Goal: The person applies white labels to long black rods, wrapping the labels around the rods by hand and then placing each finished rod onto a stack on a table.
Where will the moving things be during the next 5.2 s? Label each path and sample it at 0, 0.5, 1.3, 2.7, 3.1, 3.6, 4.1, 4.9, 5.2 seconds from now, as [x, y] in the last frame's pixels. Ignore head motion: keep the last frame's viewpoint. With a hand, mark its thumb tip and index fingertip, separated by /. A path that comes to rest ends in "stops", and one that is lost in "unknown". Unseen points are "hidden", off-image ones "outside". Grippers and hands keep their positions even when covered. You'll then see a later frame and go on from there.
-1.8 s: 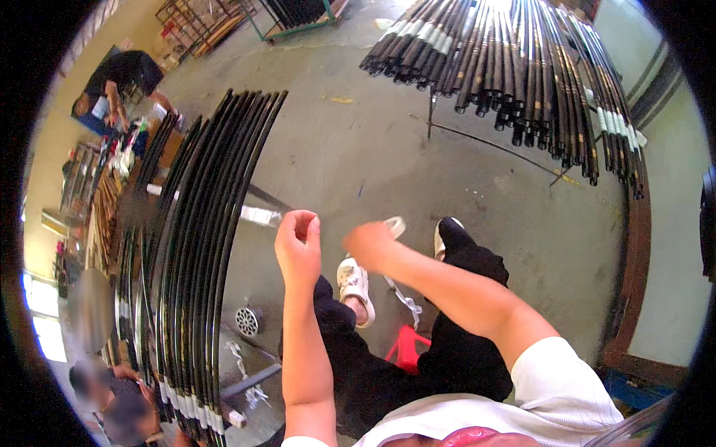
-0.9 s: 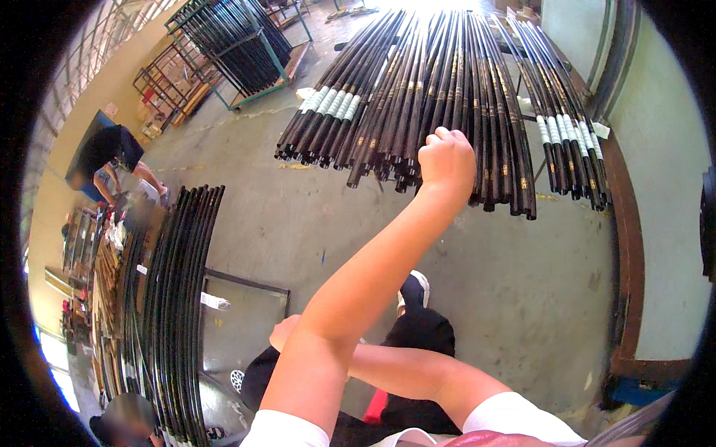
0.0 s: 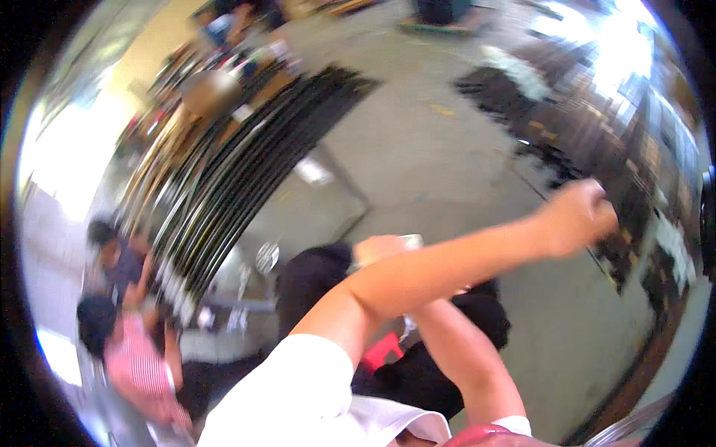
white tape roll: [409, 241] [384, 226] [336, 197] [315, 220] [316, 222] [314, 221] [315, 223] [333, 234] [331, 232]
long black rod with gold bands: [574, 161] [455, 175] [272, 144] [307, 199] [307, 201] [309, 204] [309, 205] [301, 208] [300, 208]
left hand: [605, 215]/[592, 213] [464, 209]/[460, 191] [281, 195]/[289, 181] [308, 246]/[293, 219] [307, 244]/[292, 218] [307, 247]/[293, 220] [309, 250]/[292, 223] [305, 249]/[288, 237] [300, 246]/[295, 242]
right hand: [363, 272]/[371, 266] [388, 273]/[391, 268] [333, 184]/[334, 189] [300, 217]/[312, 226] [303, 219]/[312, 228] [301, 220]/[312, 230] [303, 223]/[312, 230] [331, 223]/[349, 229] [330, 221]/[347, 228]

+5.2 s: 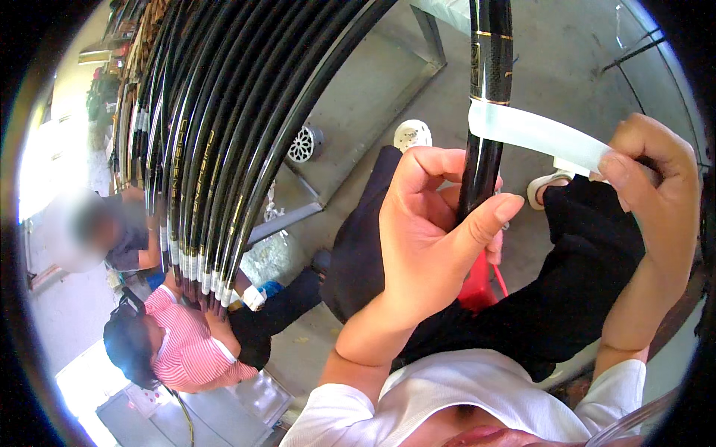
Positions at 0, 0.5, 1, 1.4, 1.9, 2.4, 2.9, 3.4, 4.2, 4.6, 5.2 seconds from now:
white tape roll: [582, 170] [641, 168] [639, 168] [644, 186] [641, 181] [642, 184] [644, 181] [631, 172] [628, 184] [622, 183] [598, 197]
long black rod with gold bands: [491, 78] [502, 77] [527, 87] [511, 89] [515, 92] [508, 94] [514, 94] [526, 97] [557, 118] [545, 113] [534, 109]
left hand: [513, 198]/[475, 171] [514, 214]/[492, 170] [498, 210]/[511, 170] [524, 207]/[488, 169] [518, 210]/[499, 181] [517, 212]/[490, 182] [521, 208]/[499, 181] [515, 215]/[522, 187] [525, 238]/[525, 183] [537, 248]/[497, 182] [532, 237]/[489, 176]
right hand: [607, 160]/[621, 178] [600, 148]/[620, 173] [593, 152]/[617, 171] [603, 180]/[623, 190] [597, 169]/[618, 183] [596, 175]/[619, 187] [600, 167]/[622, 184] [584, 152]/[608, 174] [579, 179]/[602, 188] [571, 173]/[597, 181] [569, 201]/[578, 133]

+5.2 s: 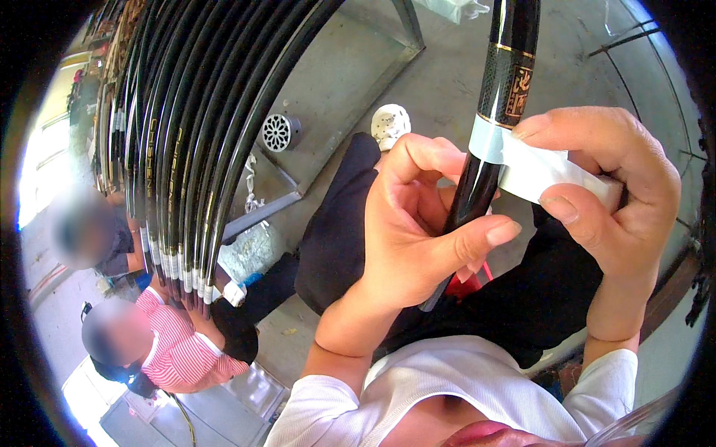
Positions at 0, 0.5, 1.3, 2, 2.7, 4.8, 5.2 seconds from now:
white tape roll: [580, 186] [578, 178] [576, 166] [590, 158] [483, 131] [488, 120] [483, 117]
long black rod with gold bands: [506, 89] [506, 90] [486, 86] [508, 87] [538, 104] [554, 96] [532, 89]
left hand: [506, 228]/[456, 164] [507, 230]/[458, 167] [507, 210]/[444, 157] [505, 222]/[461, 177] [520, 229]/[484, 157] [498, 218]/[482, 157] [487, 220]/[482, 158]
right hand: [546, 190]/[556, 115] [552, 183]/[554, 128] [547, 159]/[555, 162] [544, 143]/[561, 163] [551, 134]/[501, 95] [545, 116]/[502, 79] [534, 112]/[495, 83]

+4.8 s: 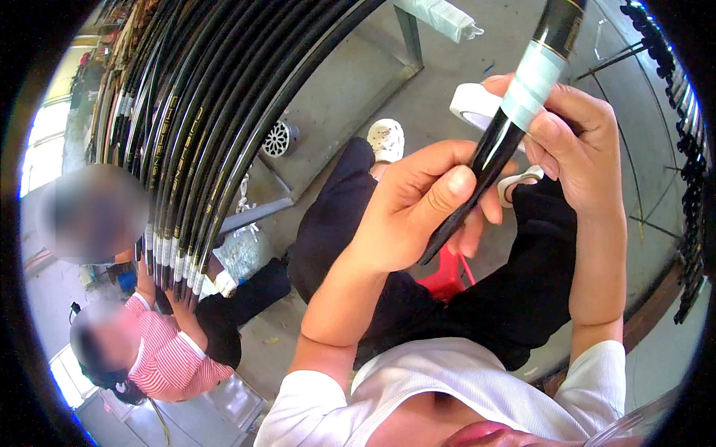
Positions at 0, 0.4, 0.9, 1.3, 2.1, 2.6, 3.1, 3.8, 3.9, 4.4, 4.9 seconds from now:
white tape roll: [481, 108] [477, 107] [475, 104] [472, 109] [471, 116] [465, 108] [470, 111] [490, 139] [476, 133] [542, 99] [490, 117]
long black rod with gold bands: [530, 89] [514, 85] [508, 86] [516, 92] [512, 96] [503, 91] [506, 96] [539, 123] [519, 118] [484, 102] [471, 87]
left hand: [491, 179]/[475, 144] [482, 181]/[475, 143] [488, 179]/[466, 131] [472, 172]/[481, 147] [474, 179]/[472, 162] [490, 189]/[458, 153] [488, 193]/[463, 151] [473, 189]/[497, 171] [459, 181]/[493, 169] [461, 160]/[459, 143] [481, 154]/[450, 137]
right hand: [522, 100]/[491, 80] [515, 99]/[486, 84] [511, 103]/[489, 79] [513, 108]/[490, 83] [512, 114]/[487, 88] [510, 119]/[489, 88] [513, 126]/[492, 92] [517, 173]/[484, 117] [507, 173]/[482, 114] [523, 94]/[518, 94] [485, 107]/[488, 116]

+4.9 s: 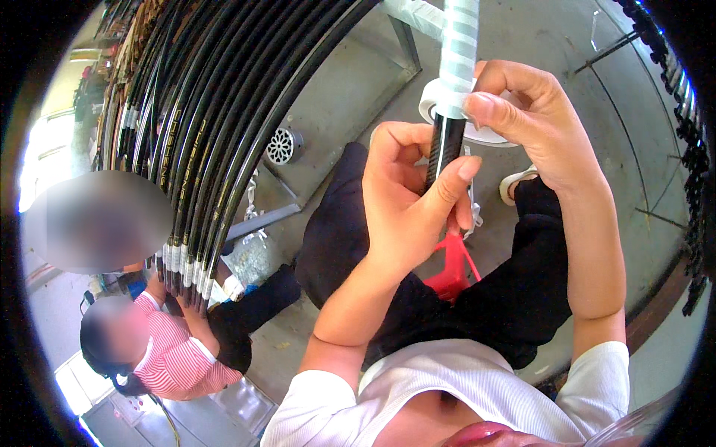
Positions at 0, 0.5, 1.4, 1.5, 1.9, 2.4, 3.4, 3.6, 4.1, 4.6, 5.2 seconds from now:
white tape roll: [475, 115] [476, 104] [570, 183] [575, 188] hidden hidden hidden hidden hidden hidden hidden
long black rod with gold bands: [455, 87] [483, 94] outside outside hidden hidden hidden hidden hidden hidden hidden
left hand: [469, 151]/[440, 137] [435, 138]/[493, 145] [500, 192]/[496, 127] [537, 200]/[522, 126] [699, 271]/[704, 211] unknown
right hand: [469, 106]/[475, 114] [530, 37]/[476, 92] [459, 116]/[461, 117] [469, 126]/[470, 129] [488, 180]/[481, 176] [562, 219]/[547, 217] [610, 234]/[602, 230] [614, 231]/[608, 228] [625, 226]/[622, 221] [620, 208]/[617, 199] [562, 197]/[545, 198]

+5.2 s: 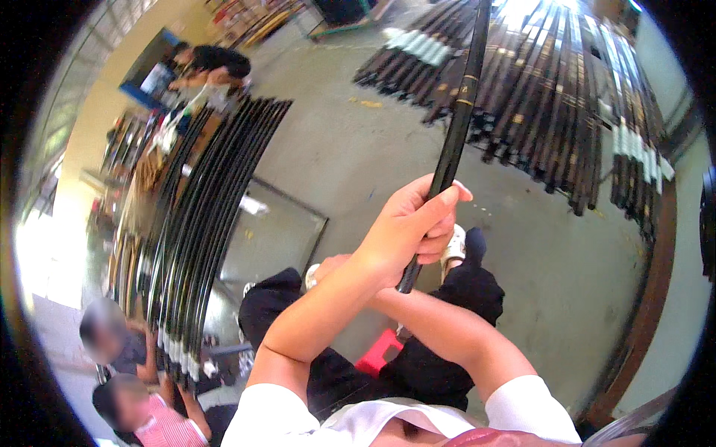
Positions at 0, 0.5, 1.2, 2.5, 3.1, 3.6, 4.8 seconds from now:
white tape roll: hidden [306, 242] [267, 255] [282, 242] stops
long black rod with gold bands: [464, 106] [239, 189] [237, 224] [278, 223] [279, 226] stops
left hand: [456, 196]/[472, 196] [259, 230]/[252, 206] [270, 263]/[257, 250] [289, 271]/[273, 248] [284, 271]/[265, 246] [281, 270]/[263, 243] [286, 276]/[266, 247]
right hand: [325, 263]/[315, 268] [301, 238]/[293, 218] [275, 267]/[264, 237] [269, 244]/[280, 244] [272, 242]/[281, 246] stops

